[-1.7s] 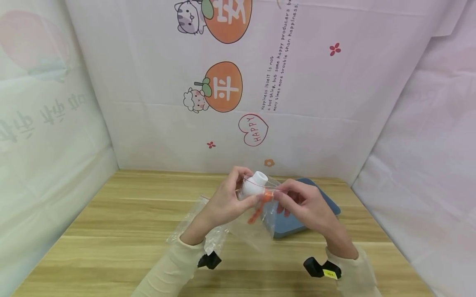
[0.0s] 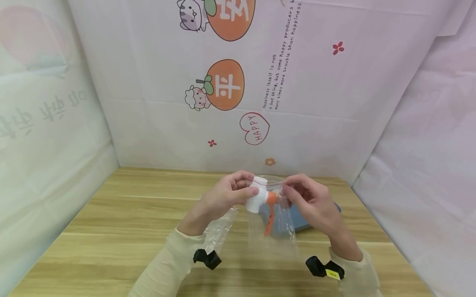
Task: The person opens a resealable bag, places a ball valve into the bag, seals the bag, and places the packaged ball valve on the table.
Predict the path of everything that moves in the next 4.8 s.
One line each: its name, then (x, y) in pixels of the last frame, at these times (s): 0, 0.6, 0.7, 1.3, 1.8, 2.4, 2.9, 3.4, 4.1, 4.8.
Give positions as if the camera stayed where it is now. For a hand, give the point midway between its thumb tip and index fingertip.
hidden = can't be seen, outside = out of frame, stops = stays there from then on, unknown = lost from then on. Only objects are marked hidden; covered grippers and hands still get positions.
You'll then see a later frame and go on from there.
white ball valve with orange handle: (258, 196) (263, 211) (260, 210) (256, 217) (253, 224) (255, 228) (261, 228) (261, 229) (252, 232) (256, 235)
clear resealable bag with red zip line: (271, 216) (269, 218) (266, 216) (255, 213) (250, 217) (252, 221) (254, 222) (254, 222) (252, 224) (256, 226)
left hand: (263, 187) (261, 190) (259, 189) (257, 191) (263, 198) (266, 202) (261, 203) (260, 207) (263, 206) (265, 208)
right hand: (288, 190) (287, 194) (287, 195) (284, 202) (269, 203) (267, 207) (271, 208) (274, 207) (269, 212) (268, 212)

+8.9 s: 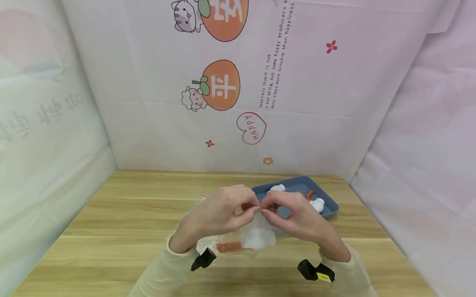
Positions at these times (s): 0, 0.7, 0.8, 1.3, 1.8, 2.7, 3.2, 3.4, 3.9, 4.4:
white ball valve with orange handle: (257, 239) (255, 237) (255, 237) (252, 236) (249, 235) (245, 233) (243, 231) (243, 230) (240, 229) (238, 228)
clear resealable bag with red zip line: (254, 230) (255, 228) (254, 228) (251, 226) (247, 226) (243, 224) (241, 221) (241, 220) (238, 219) (236, 218)
left hand: (261, 212) (258, 209) (258, 209) (255, 207) (252, 205) (246, 201) (244, 200) (244, 199) (240, 198) (238, 195)

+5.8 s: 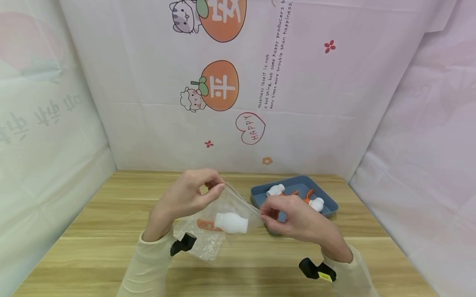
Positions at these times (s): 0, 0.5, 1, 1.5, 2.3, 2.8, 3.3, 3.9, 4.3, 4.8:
white ball valve with orange handle: (231, 223) (229, 223) (227, 222) (233, 219) (231, 232) (220, 270) (230, 285) (223, 270) stops
clear resealable bag with red zip line: (229, 214) (227, 213) (227, 212) (232, 212) (230, 228) (215, 266) (223, 277) (222, 263) stops
left hand: (227, 190) (224, 191) (223, 188) (223, 190) (210, 210) (192, 250) (199, 262) (202, 238) (202, 234) (206, 230)
right hand: (268, 220) (270, 221) (269, 220) (271, 211) (261, 217) (251, 252) (255, 265) (247, 240) (246, 237) (246, 234)

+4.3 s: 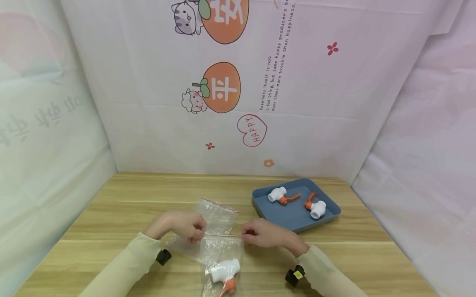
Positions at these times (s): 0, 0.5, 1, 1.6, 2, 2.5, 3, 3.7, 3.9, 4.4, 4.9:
left hand: (204, 238) (207, 234) (208, 223) (217, 211) (215, 200) (212, 206) (212, 214) (214, 214) (214, 213) (225, 206) (229, 199)
right hand: (248, 240) (248, 238) (245, 228) (237, 212) (237, 208) (237, 215) (237, 218) (239, 218) (239, 213) (239, 207) (237, 208)

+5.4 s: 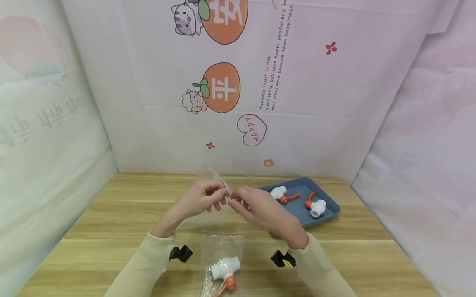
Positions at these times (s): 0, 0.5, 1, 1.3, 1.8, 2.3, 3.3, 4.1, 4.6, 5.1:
empty clear resealable bag with red zip line: (205, 200) (210, 194) (213, 200) (213, 199) (216, 200) (212, 202) (212, 207) stops
left hand: (232, 196) (237, 204) (241, 218) (241, 217) (247, 217) (245, 220) (244, 232) (243, 233) (244, 234) (240, 233)
right hand: (235, 205) (237, 214) (247, 223) (247, 220) (251, 221) (251, 220) (254, 228) (254, 229) (257, 231) (253, 225)

